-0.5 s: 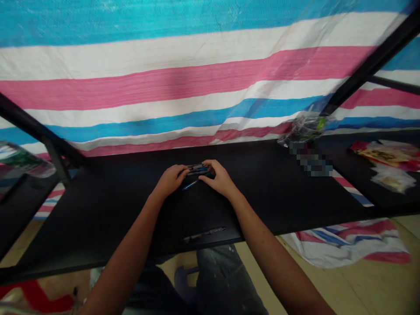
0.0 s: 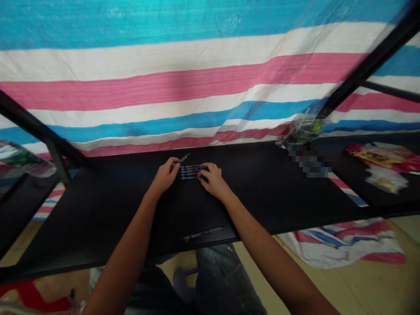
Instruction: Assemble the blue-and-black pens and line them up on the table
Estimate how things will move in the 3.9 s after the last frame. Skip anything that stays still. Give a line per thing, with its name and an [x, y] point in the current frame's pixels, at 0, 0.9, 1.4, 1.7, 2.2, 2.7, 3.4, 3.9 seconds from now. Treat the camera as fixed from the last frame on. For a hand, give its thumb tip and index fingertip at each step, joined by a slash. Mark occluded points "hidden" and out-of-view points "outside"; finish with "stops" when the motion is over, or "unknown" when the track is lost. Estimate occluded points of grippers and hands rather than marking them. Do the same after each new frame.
clear-barrel black pen: [181, 160] [184, 167] [183, 165] [183, 164] [184, 166] [189, 173] stops
blue-and-black pen: [192, 165] [192, 165] [192, 165] [192, 165] [192, 165] [192, 165] [192, 165] [201, 166]
left hand: [179, 165]/[180, 162] [184, 169]/[184, 167] [182, 167]/[183, 165] [182, 166]/[184, 166] [183, 168]/[184, 166] [189, 176]/[190, 172] stops
right hand: [201, 179]/[198, 178] [203, 177]/[202, 175] [201, 176]/[200, 171] [201, 176]/[200, 163] [201, 178]/[199, 165] [201, 169]/[201, 170] [201, 171]/[200, 171] [205, 167]/[206, 164]

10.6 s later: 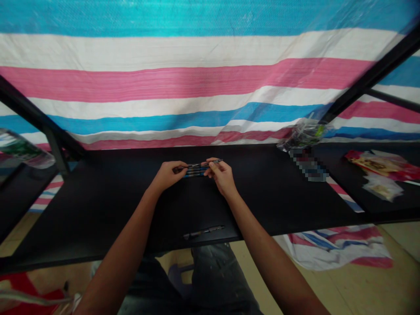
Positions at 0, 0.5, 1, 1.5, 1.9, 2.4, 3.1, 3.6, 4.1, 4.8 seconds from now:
right hand: [209, 162]/[208, 161] [210, 163]/[208, 161] [211, 162]/[209, 160] [211, 163]/[208, 160] [211, 163]/[209, 160] [210, 163]/[208, 161] [205, 167]/[202, 165] stops

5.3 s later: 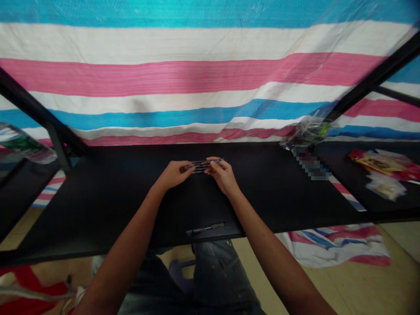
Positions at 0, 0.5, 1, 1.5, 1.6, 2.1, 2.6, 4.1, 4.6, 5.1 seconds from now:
left hand: [194, 169]/[194, 171] [193, 168]/[193, 168] [187, 168]/[193, 165] [193, 169]/[192, 164] [192, 168]/[192, 164] [188, 163]/[191, 160] stops

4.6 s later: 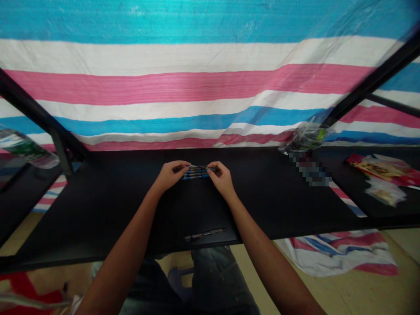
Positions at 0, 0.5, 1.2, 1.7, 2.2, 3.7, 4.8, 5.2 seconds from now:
clear-barrel black pen: [184, 167] [184, 167] [185, 167] [184, 168] [187, 170] [189, 172] [192, 173] [192, 166]
left hand: [189, 168]/[191, 165] [189, 169]/[191, 166] [189, 170]/[191, 166] [189, 169]/[191, 166] [190, 173]/[194, 169] [192, 175]/[196, 171] [195, 176]/[197, 172] [179, 157]/[189, 162]
right hand: [208, 170]/[208, 168] [208, 169]/[208, 168] [211, 166]/[211, 172] [210, 167]/[211, 175] [204, 173]/[203, 169] [204, 172]/[204, 172] [204, 174]/[205, 177] [208, 169]/[207, 178]

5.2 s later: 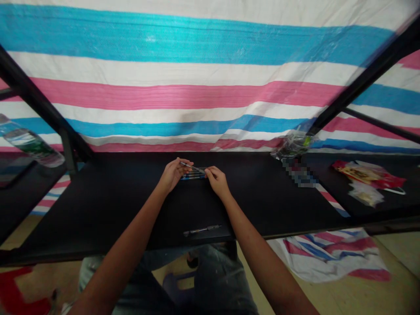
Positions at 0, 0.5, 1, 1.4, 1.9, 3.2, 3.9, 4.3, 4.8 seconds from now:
clear-barrel black pen: [191, 166] [188, 168] [185, 165] [184, 165] [182, 166] [172, 167] [175, 167] [183, 170] [194, 175]
left hand: [180, 157]/[189, 163] [176, 157]/[182, 167] [171, 157]/[177, 163] [170, 159]/[173, 162] [169, 159]/[174, 160] [160, 159]/[165, 159] [162, 159]/[168, 161] [170, 158]/[174, 166] [186, 177]/[185, 174]
right hand: [206, 169]/[205, 178] [203, 171]/[201, 175] [209, 168]/[203, 169] [218, 165]/[215, 165] [220, 164]/[218, 164] [217, 165]/[215, 165] [216, 165]/[214, 165] [199, 174]/[194, 169] [206, 175]/[205, 176]

